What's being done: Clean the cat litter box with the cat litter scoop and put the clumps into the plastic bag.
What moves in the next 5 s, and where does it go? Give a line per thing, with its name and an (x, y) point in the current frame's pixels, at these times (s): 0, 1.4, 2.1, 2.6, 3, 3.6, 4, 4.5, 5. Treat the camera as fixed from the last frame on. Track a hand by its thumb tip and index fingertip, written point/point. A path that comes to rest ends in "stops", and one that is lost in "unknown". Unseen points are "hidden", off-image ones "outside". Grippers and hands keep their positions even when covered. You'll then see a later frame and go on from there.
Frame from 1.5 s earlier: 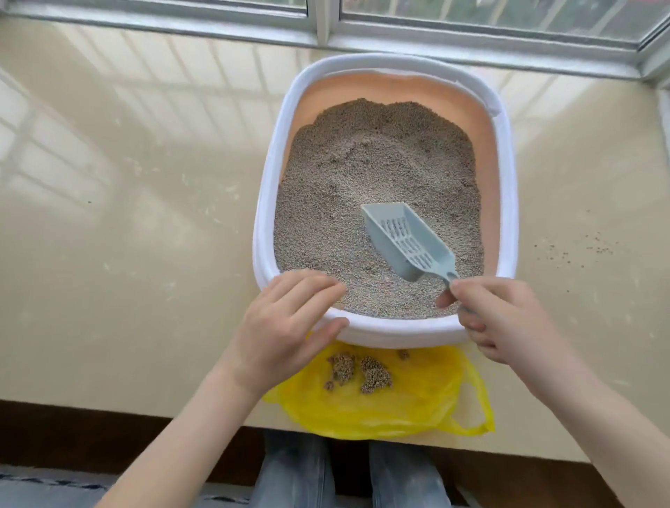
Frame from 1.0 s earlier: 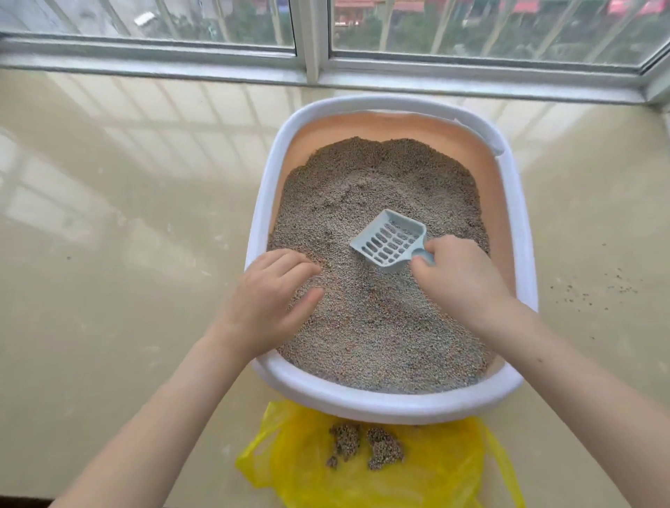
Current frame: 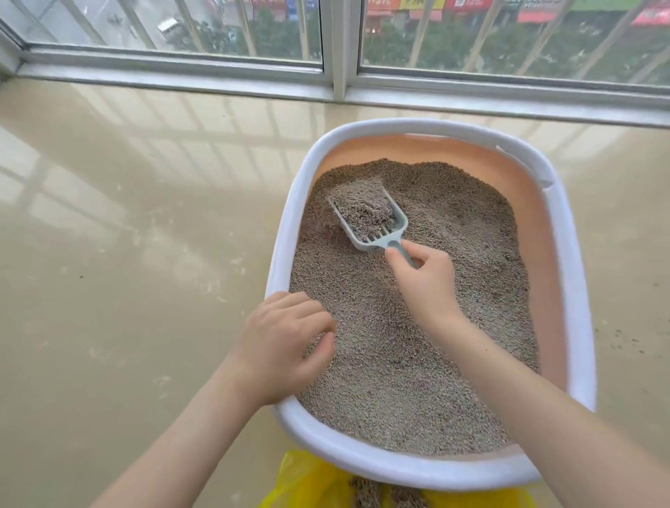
grey-blue slotted litter scoop: (374, 222) (424, 345) outside outside outside outside outside outside (518, 401)
yellow plastic bag: (340, 489) (340, 489) (340, 489) outside outside outside (419, 507) (415, 499) (390, 497)
left hand: (330, 330)/(326, 338) (358, 457)/(332, 427) outside/(258, 459) (306, 504)/(300, 492) outside/(303, 496) (308, 505)/(301, 492) (308, 504)/(302, 490) outside/(302, 494) (341, 385)/(332, 364)
right hand: (391, 245)/(380, 253) (458, 383)/(448, 380) outside outside outside outside outside outside (557, 420)/(580, 453)

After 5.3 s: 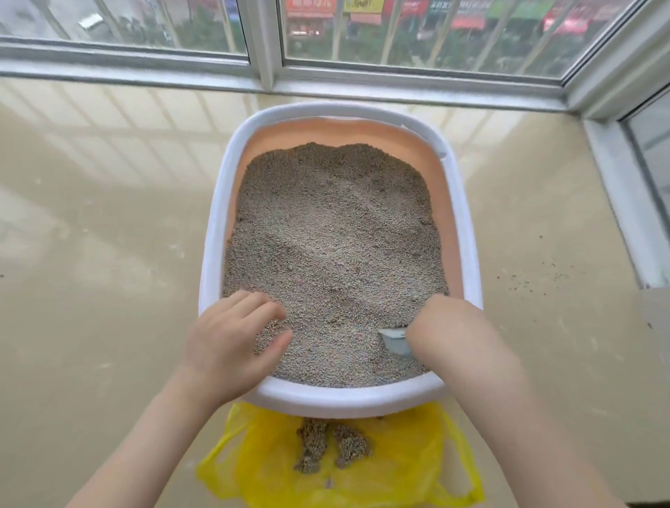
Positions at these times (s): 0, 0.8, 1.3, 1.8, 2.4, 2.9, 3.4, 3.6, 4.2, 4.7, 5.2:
grey-blue slotted litter scoop: (398, 340) (407, 306) (407, 287) (398, 231) (387, 195) (378, 179) (361, 224) (367, 234) (363, 271) (405, 312) (389, 302)
left hand: (289, 327)/(279, 320) (286, 325)/(282, 322) (285, 326)/(280, 325) (282, 324)/(279, 327) (285, 328)/(279, 330) (287, 331)/(280, 335) (288, 403)/(268, 376) (291, 395)/(269, 377) stops
right hand: (416, 329)/(426, 331) (424, 304)/(430, 306) (425, 291)/(428, 292) (413, 233)/(415, 239) (393, 202)/(386, 220) (385, 201)/(386, 221) (382, 253)/(386, 277) (384, 266)/(377, 272) (390, 296)/(389, 299) (442, 308)/(459, 323) (414, 297)/(425, 304)

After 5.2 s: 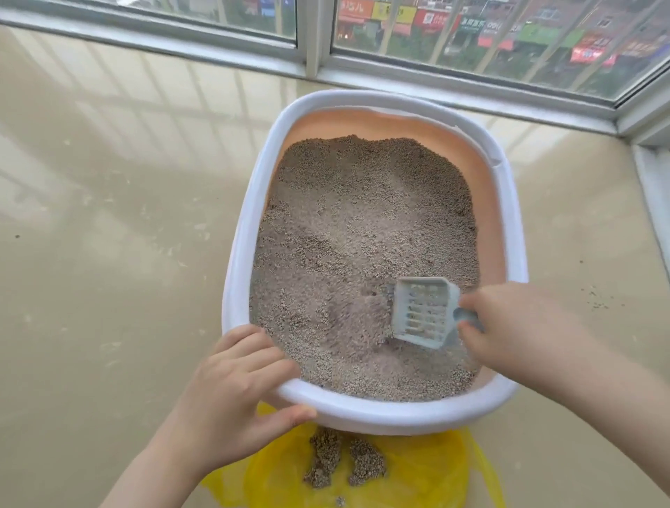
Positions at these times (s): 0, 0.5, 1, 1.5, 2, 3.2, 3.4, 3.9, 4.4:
grey-blue slotted litter scoop: (430, 312) (446, 252) (445, 211) (432, 186) (389, 209) (377, 350) (377, 459) (347, 506) (355, 503)
left hand: (316, 399)/(288, 381) (322, 350)/(307, 341) (325, 245)/(310, 246) (322, 240)/(310, 247) (294, 293)/(287, 304) (285, 364)/(290, 370) (267, 437)/(276, 438) outside/(266, 497) (268, 501)/(265, 504)
right hand: (460, 310)/(471, 319) (467, 263)/(462, 263) (453, 218)/(445, 232) (436, 204)/(434, 227) (413, 238)/(410, 244) (419, 411)/(425, 387) outside/(418, 484) outside outside

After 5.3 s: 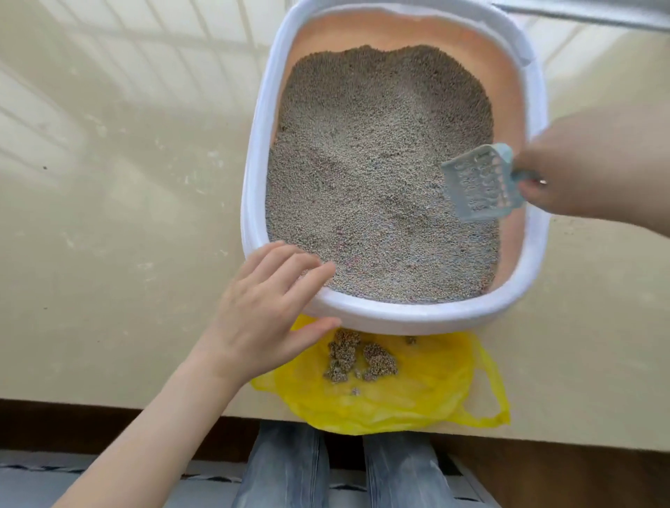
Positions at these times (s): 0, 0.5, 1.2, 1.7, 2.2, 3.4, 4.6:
grey-blue slotted litter scoop: (485, 182) (484, 226) (329, 240) (385, 212) (441, 200) (391, 155) (394, 194)
left hand: (339, 309)/(326, 264) (345, 299)/(321, 277) (347, 301)/(327, 284) (347, 305)/(325, 288) (317, 218)/(302, 215) (307, 245)/(299, 257) (306, 242)/(299, 255)
right hand: (535, 176)/(563, 178) (508, 210)/(528, 198) (339, 239)/(346, 255) (424, 214)/(421, 237) (466, 190)/(485, 203) (412, 179)/(404, 183) (419, 233)/(421, 211)

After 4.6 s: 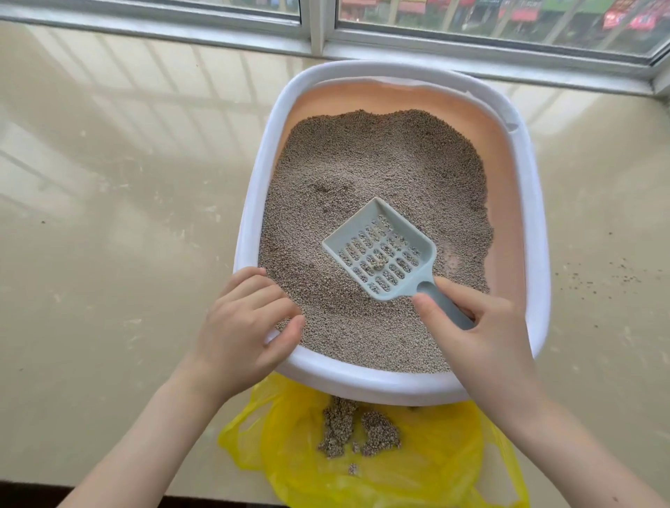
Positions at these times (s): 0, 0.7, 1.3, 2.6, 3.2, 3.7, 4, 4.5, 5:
grey-blue slotted litter scoop: (388, 257) (353, 444) (335, 473) (363, 203) (334, 177) (383, 207) (392, 233) (394, 246) (336, 432)
left hand: (298, 305)/(291, 317) (240, 412)/(228, 367) (278, 435)/(273, 407) (301, 268)/(300, 265) (301, 271)/(301, 267) (304, 272)/(301, 270) (315, 323)/(295, 316) (313, 362)/(285, 337) (267, 416)/(242, 367)
right hand: (416, 298)/(417, 273) outside/(397, 497) outside (387, 206)/(393, 220) (350, 198)/(351, 217) (405, 241)/(394, 232) (419, 267)/(419, 269) (421, 281)/(419, 279) (399, 495)/(383, 460)

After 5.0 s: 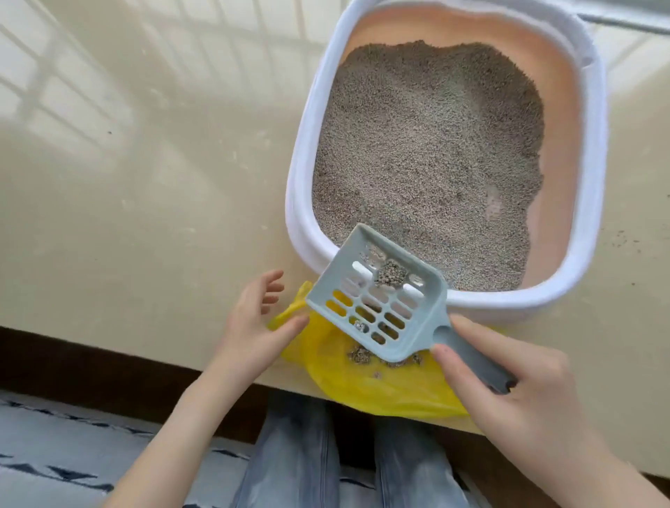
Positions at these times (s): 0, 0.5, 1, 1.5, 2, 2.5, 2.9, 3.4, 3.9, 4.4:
grey-blue slotted litter scoop: (389, 303) (361, 360) (372, 346) (355, 373) (470, 158) (485, 24) (462, 116) (522, 102) (487, 103) (416, 161)
yellow plastic bag: (382, 370) (403, 355) (403, 358) (400, 355) (407, 316) stops
left hand: (309, 318)/(288, 274) (305, 315)/(305, 294) (304, 315)/(307, 294) (304, 315)/(308, 296) (342, 198)/(344, 183) (364, 171)/(368, 167) (366, 173)/(366, 172) (367, 176)/(365, 177) (366, 179)/(362, 183) (364, 180)/(360, 185)
right hand: (440, 357)/(433, 321) (398, 381)/(388, 396) (402, 379)/(377, 397) (395, 393)/(378, 415) (506, 182)/(516, 165) (523, 56)/(516, 59) (514, 123)/(498, 134) (543, 135)/(531, 130) (535, 134)/(518, 117) (475, 188)/(454, 167)

